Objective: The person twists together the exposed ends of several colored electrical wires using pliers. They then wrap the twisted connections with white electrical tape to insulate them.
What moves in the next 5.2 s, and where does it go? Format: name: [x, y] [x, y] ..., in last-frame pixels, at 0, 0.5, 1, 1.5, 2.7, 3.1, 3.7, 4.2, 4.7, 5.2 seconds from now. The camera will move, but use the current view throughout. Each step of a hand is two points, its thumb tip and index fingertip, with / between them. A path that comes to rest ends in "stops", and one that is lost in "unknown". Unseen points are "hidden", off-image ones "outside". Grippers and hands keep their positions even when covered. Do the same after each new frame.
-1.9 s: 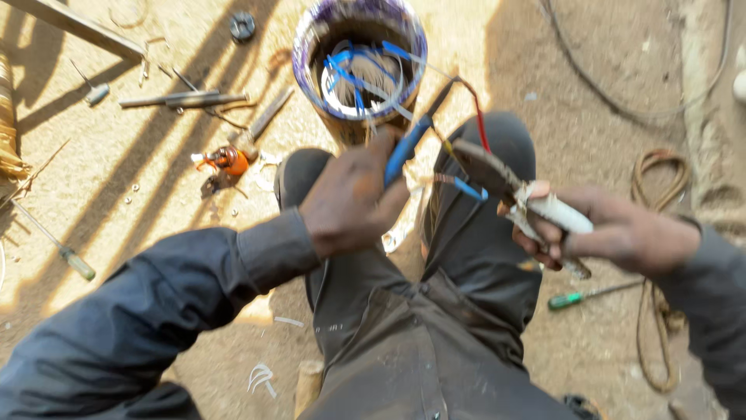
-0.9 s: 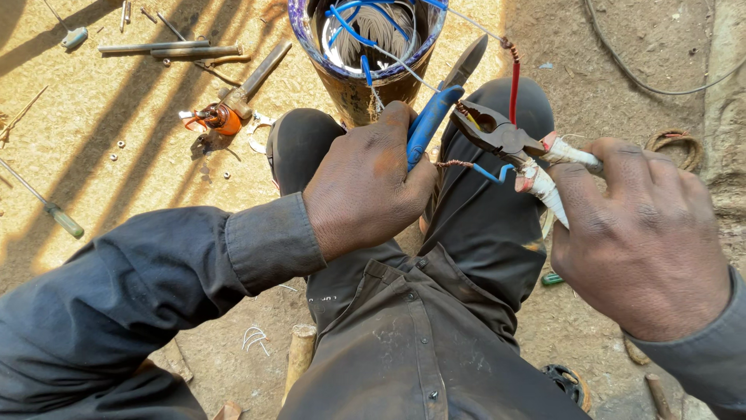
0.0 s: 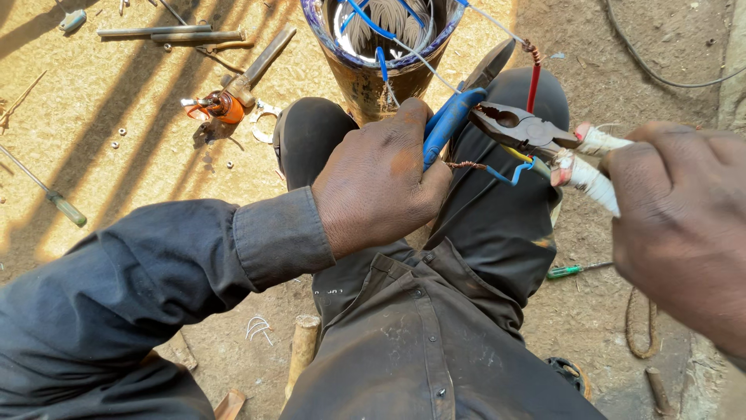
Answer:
white-handled combination pliers: [554, 145] [569, 141] [569, 142] [545, 173] [575, 121] [577, 114] [575, 109] [583, 137] [546, 155] [573, 140]
cable with red, yellow and blue wires: [519, 156] [514, 154] [512, 153] [512, 160] [507, 158] [503, 161] [500, 161] [504, 164] [497, 156] [524, 158]
left hand: [442, 158]/[417, 141] [442, 158]/[415, 139] [437, 163]/[416, 137] [435, 169]/[434, 133] [432, 167]/[417, 140] [430, 172]/[413, 138] [429, 175]/[413, 138] [421, 173]/[424, 127] [422, 174]/[422, 131] [445, 174]/[427, 134]
right hand: [626, 188]/[617, 161] [642, 184]/[629, 146] [623, 171]/[635, 140] [581, 227]/[544, 240] [630, 146]/[619, 82] [643, 132]/[630, 70] [640, 119]/[641, 55] [621, 159]/[625, 155] [558, 193]/[540, 183] [635, 175]/[648, 115]

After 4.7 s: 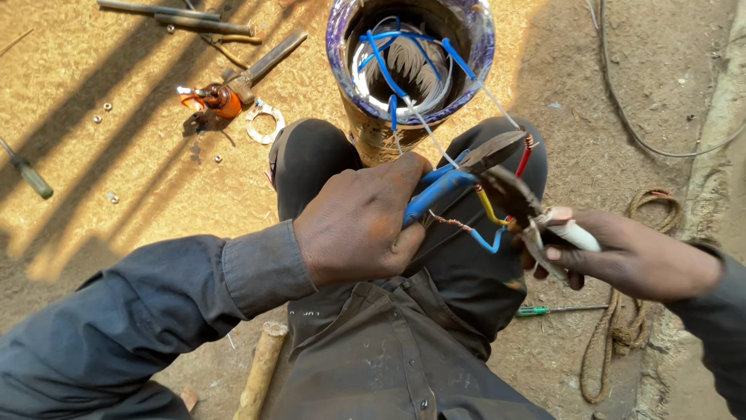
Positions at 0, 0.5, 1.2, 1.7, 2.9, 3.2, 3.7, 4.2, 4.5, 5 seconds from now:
blue-handled cutting pliers: [455, 176] [475, 164] [463, 168] [469, 166] [462, 174] [462, 175] [451, 172] [452, 168] stops
white-handled combination pliers: [536, 216] [565, 213] [557, 221] [554, 239] [553, 231] [540, 235] [528, 232] [549, 244] [442, 348] [432, 338]
cable with red, yellow and blue wires: [491, 213] [518, 224] [499, 217] [508, 227] [498, 230] [496, 226] [490, 211] [510, 203] [513, 214] [516, 210]
left hand: [418, 224]/[424, 182] [439, 227]/[428, 185] [437, 243]/[424, 210] [444, 258]/[442, 244] [416, 228]/[409, 198] [420, 230]/[432, 190] [422, 235]/[438, 196] [433, 219]/[424, 204] [429, 200]/[407, 204] [427, 199]/[393, 205]
right hand: [542, 255]/[526, 240] [617, 255]/[637, 205] [603, 282]/[616, 243] [623, 316]/[649, 295] [599, 261]/[616, 239] [552, 276]/[540, 270] [540, 275]/[517, 240] [567, 285]/[581, 226] [491, 346]/[457, 310] [526, 219]/[554, 180]

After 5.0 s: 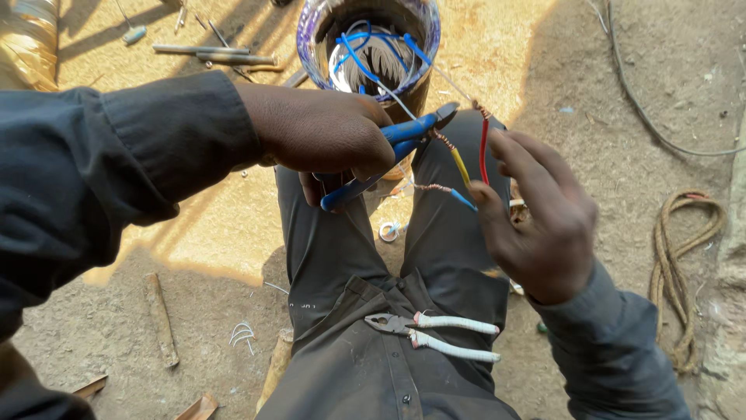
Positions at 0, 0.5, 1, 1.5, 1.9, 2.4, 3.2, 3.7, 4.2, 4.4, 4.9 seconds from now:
blue-handled cutting pliers: [399, 139] [385, 142] [390, 137] [395, 147] [394, 146] [403, 127] [364, 165] [413, 132] [404, 112] [402, 120] [391, 117]
cable with red, yellow and blue wires: [466, 177] [448, 156] [445, 149] [434, 156] [419, 149] [438, 148] [429, 183] [446, 138] [425, 151] [440, 143] [417, 157]
left hand: [379, 168]/[355, 179] [383, 113]/[351, 117] [418, 149]/[386, 159] [402, 201]/[370, 208] [400, 190]/[367, 202] [386, 182]/[395, 134] [383, 187]/[378, 163] [386, 174]/[403, 143] [396, 154]/[396, 150] [385, 162]/[378, 162] [385, 149]/[380, 136]
right hand: [476, 186]/[493, 143] [446, 165]/[450, 144] [452, 148]/[453, 137] [455, 167]/[443, 156] [418, 152]/[422, 139] [431, 129]/[424, 127] [430, 152]/[422, 139] [445, 131]/[444, 118] [427, 150]/[430, 140] [436, 142]/[440, 130] [414, 168]/[418, 147]

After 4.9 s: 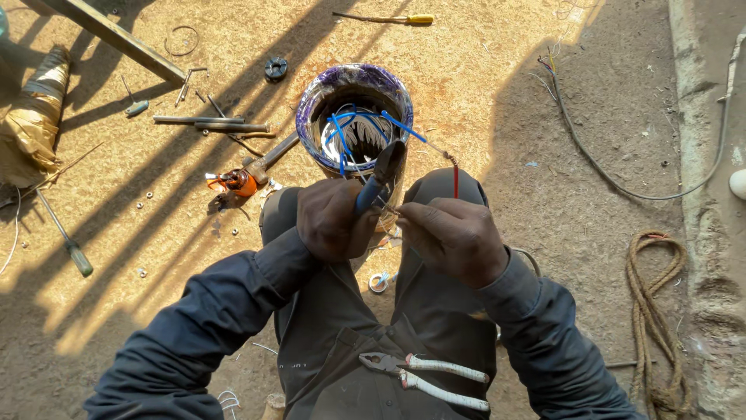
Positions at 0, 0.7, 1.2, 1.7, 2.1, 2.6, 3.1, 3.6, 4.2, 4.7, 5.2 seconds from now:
blue-handled cutting pliers: [378, 181] [478, 117] [536, 86] [450, 116] [494, 67] [477, 149] [419, 187] [412, 184] [435, 171] [426, 173] [437, 185]
white-handled combination pliers: [411, 371] [411, 371] [411, 371] [411, 371] [411, 371] [411, 371] [411, 371] [411, 371] [411, 371] [411, 371] [395, 377]
cable with red, yellow and blue wires: [402, 213] [453, 197] [438, 234] [439, 219] [435, 210] [445, 200] [444, 196] [445, 195] [441, 193] [468, 210] [484, 211]
left hand: [374, 208]/[369, 197] [464, 143]/[429, 152] [495, 114]/[461, 117] [417, 155]/[424, 161] [462, 96]/[436, 104] [465, 147]/[426, 158] [424, 168]/[395, 167] [374, 151]/[372, 188] [396, 205]/[364, 218] [415, 199]/[387, 198] [431, 216]/[419, 202]
right hand: [400, 223]/[403, 206] [458, 192]/[464, 180] [465, 194]/[459, 189] [475, 155]/[476, 154] [452, 177]/[459, 173] [449, 175]/[455, 170] [445, 180]/[454, 174] [450, 182]/[451, 175] [444, 179]/[452, 175] [469, 243]/[489, 230] [418, 403]/[415, 375]

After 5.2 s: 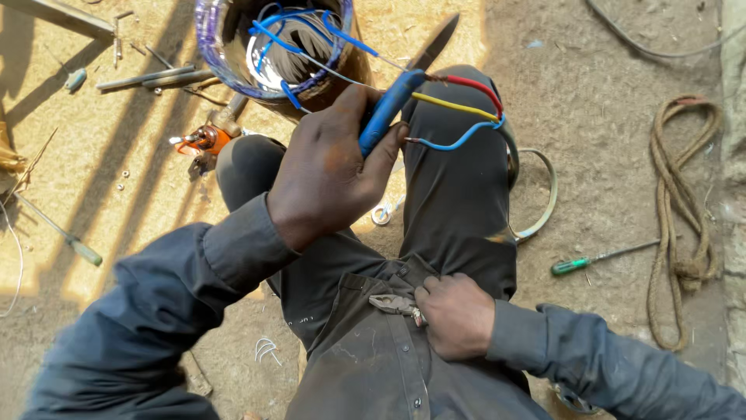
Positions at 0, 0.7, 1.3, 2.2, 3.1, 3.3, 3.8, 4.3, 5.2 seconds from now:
blue-handled cutting pliers: [402, 90] [385, 126] [381, 124] [382, 124] [384, 127] [382, 125] [383, 127] [389, 130] [389, 132]
white-handled combination pliers: [408, 309] [527, 248] [546, 92] [540, 95] [526, 125] [511, 133] [506, 138] [509, 142] [546, 123]
cable with red, yellow and blue wires: [469, 111] [435, 131] [429, 128] [430, 131] [419, 143] [436, 145] [435, 146] [437, 146] [414, 154]
left hand: [402, 133]/[384, 118] [390, 158]/[374, 123] [386, 157]/[363, 127] [388, 160]/[365, 127] [389, 160]/[367, 130] [389, 159]/[363, 125] [388, 161]/[363, 125] [393, 166]/[365, 125] [390, 172]/[362, 125]
right hand: [434, 329]/[428, 303] [515, 271]/[500, 249] [618, 80]/[599, 18] [605, 84]/[580, 31] [530, 157]/[532, 83] [516, 158]/[522, 87] [504, 161]/[503, 109] [509, 166]/[505, 113] [538, 162]/[530, 144]

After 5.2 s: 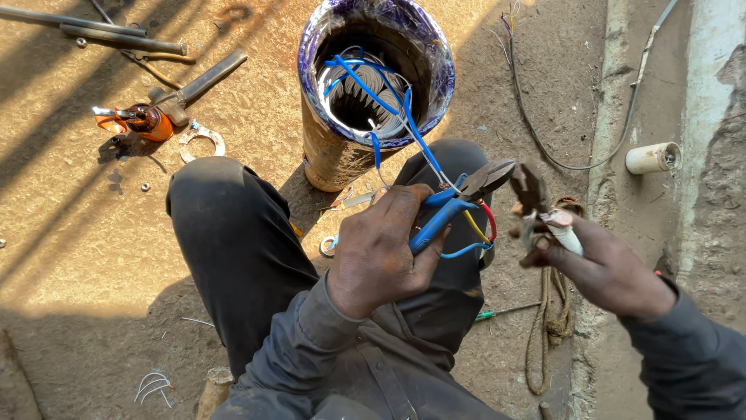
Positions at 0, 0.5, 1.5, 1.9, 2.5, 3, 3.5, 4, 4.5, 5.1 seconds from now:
blue-handled cutting pliers: [455, 203] [458, 196] [456, 201] [453, 202] [452, 201] [451, 201] [449, 202] [446, 211] [453, 202] [487, 183]
white-handled combination pliers: [542, 216] [534, 227] [553, 224] [548, 227] [551, 224] [547, 223] [547, 221] [515, 257] [543, 246] [586, 237]
cable with red, yellow and blue wires: [477, 229] [484, 227] [481, 225] [479, 226] [481, 225] [478, 227] [477, 226] [473, 247] [484, 228] [502, 231]
left hand: [443, 237]/[431, 190] [447, 233]/[430, 188] [447, 226]/[432, 188] [441, 229]/[427, 190] [441, 227]/[428, 190] [439, 226]/[425, 187] [438, 227]/[423, 186] [440, 235]/[428, 197] [443, 226]/[429, 189] [480, 224]/[453, 189]
right hand: [537, 247]/[525, 227] [543, 260]/[570, 205] [574, 270]/[599, 197] [558, 261]/[603, 204] [584, 240]/[623, 204] [613, 232]/[620, 204] [616, 232]/[630, 194] [523, 291]/[523, 287] [550, 279]/[564, 228] [628, 279]/[662, 247]

